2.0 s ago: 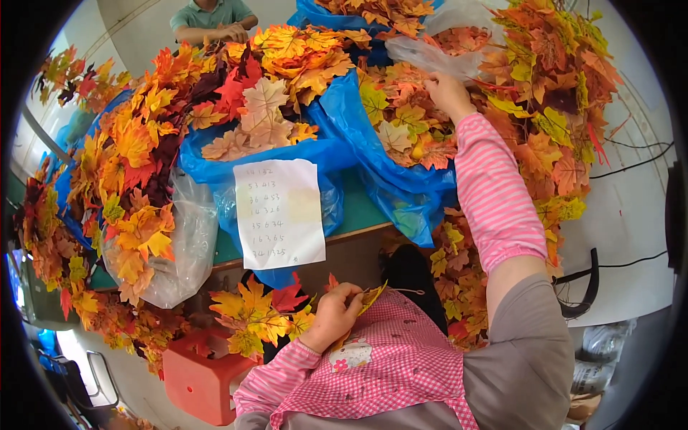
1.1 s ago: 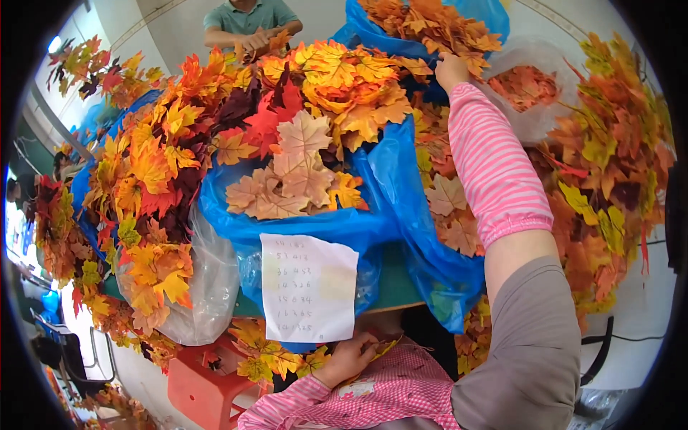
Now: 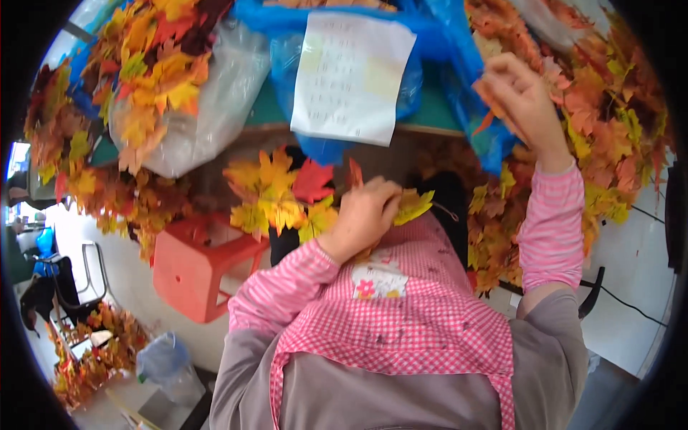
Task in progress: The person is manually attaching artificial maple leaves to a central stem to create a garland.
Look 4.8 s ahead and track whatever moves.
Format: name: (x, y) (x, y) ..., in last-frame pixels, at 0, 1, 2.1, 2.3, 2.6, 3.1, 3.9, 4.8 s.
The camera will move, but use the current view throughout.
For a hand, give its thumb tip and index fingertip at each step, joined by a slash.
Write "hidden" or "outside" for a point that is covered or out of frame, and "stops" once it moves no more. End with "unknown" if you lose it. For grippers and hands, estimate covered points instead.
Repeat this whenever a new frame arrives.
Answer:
maple leaf garland with looped stem: (306, 202) (314, 223) (309, 212) (312, 215) (318, 211) (318, 209) (275, 212) (258, 211)
orange-brown maple leaf sprig: (490, 105) (417, 217) (417, 218) (420, 217) (412, 219) (413, 231) (380, 208) (344, 224)
left hand: (395, 199)/(396, 196) (396, 207)/(395, 202) (394, 201)/(395, 189) (406, 196)/(402, 186) (415, 200)/(414, 201) (411, 193)/(414, 176) (357, 206)/(358, 190) (331, 201)/(341, 192)
right hand: (486, 79)/(480, 76) (424, 198)/(420, 192) (413, 200)/(411, 178) (417, 204)/(416, 180) (418, 208)/(419, 179) (443, 179)/(434, 178) outside/(355, 1) outside

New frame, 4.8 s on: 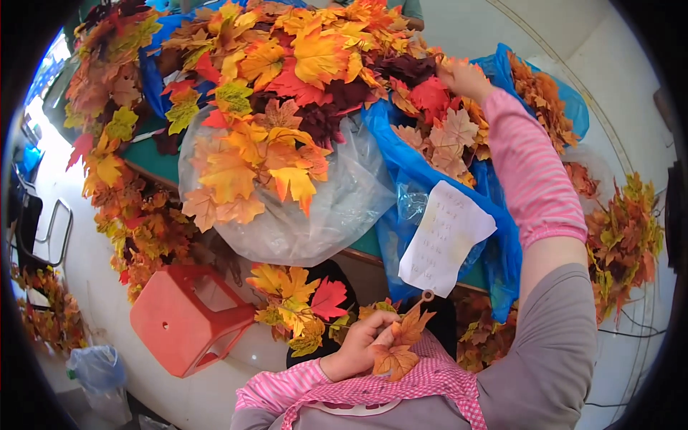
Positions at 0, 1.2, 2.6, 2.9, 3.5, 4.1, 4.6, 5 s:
maple leaf garland with looped stem: (320, 314) (337, 321) (337, 323) (344, 326) (366, 333) (362, 337) (350, 330) (375, 334)
orange-brown maple leaf sprig: (401, 346) (411, 363) (415, 366) (420, 370) (432, 342) (436, 350) (431, 336) (445, 349)
red and maroon maple leaf sprig: (432, 91) (441, 121) (449, 112) (463, 104) (523, 216) (488, 367) (487, 329) (493, 351)
left hand: (397, 328)/(403, 321) (412, 345)/(415, 342) (418, 350)/(419, 346) (423, 352)/(424, 348) (419, 329)/(433, 324) (426, 327)/(435, 320) (417, 323)/(426, 317) (432, 346)/(441, 341)
right hand: (447, 80)/(449, 79) (456, 130)/(454, 133) (463, 72)/(459, 70) (472, 72)/(469, 68) (512, 166)/(507, 159) (446, 307)/(444, 302) (467, 248)/(460, 223) (485, 314)/(482, 306)

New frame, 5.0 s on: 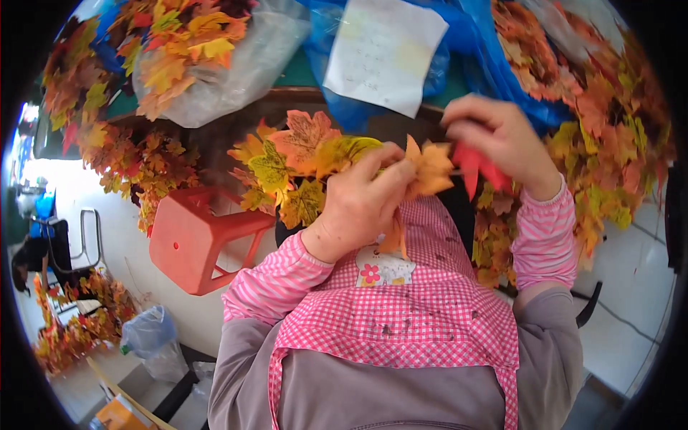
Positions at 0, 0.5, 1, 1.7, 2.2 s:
maple leaf garland with looped stem: (314, 163) (343, 171) (338, 168) (341, 166) (335, 167)
orange-brown maple leaf sprig: (419, 181) (420, 221) (414, 219) (417, 218) (408, 217)
red and maroon maple leaf sprig: (476, 164) (430, 205) (432, 196) (432, 195) (426, 203)
left hand: (401, 178)/(408, 167) (417, 169)/(415, 164) (412, 167)/(410, 164) stops
right hand: (464, 127)/(456, 117) (433, 173)/(429, 164) (434, 167)/(429, 157) (434, 169)/(427, 157) (423, 171)/(417, 162)

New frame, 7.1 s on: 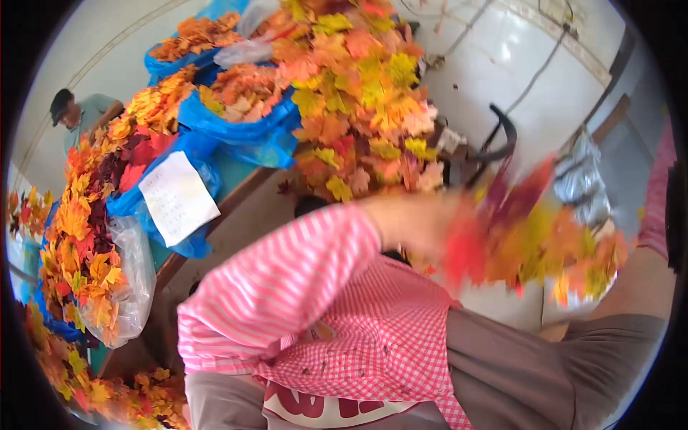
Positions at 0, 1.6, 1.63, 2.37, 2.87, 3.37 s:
maple leaf garland with looped stem: (537, 242) (366, 30) (365, 30) (378, 126) stops
left hand: (465, 252)/(471, 236) (286, 261)/(291, 264) (286, 261)/(290, 264) (288, 257)/(288, 257) (266, 282)/(263, 280) (275, 268)/(277, 265)
right hand: (588, 4)/(580, 0) outside outside outside (236, 86)/(229, 78) (522, 91)/(520, 91)

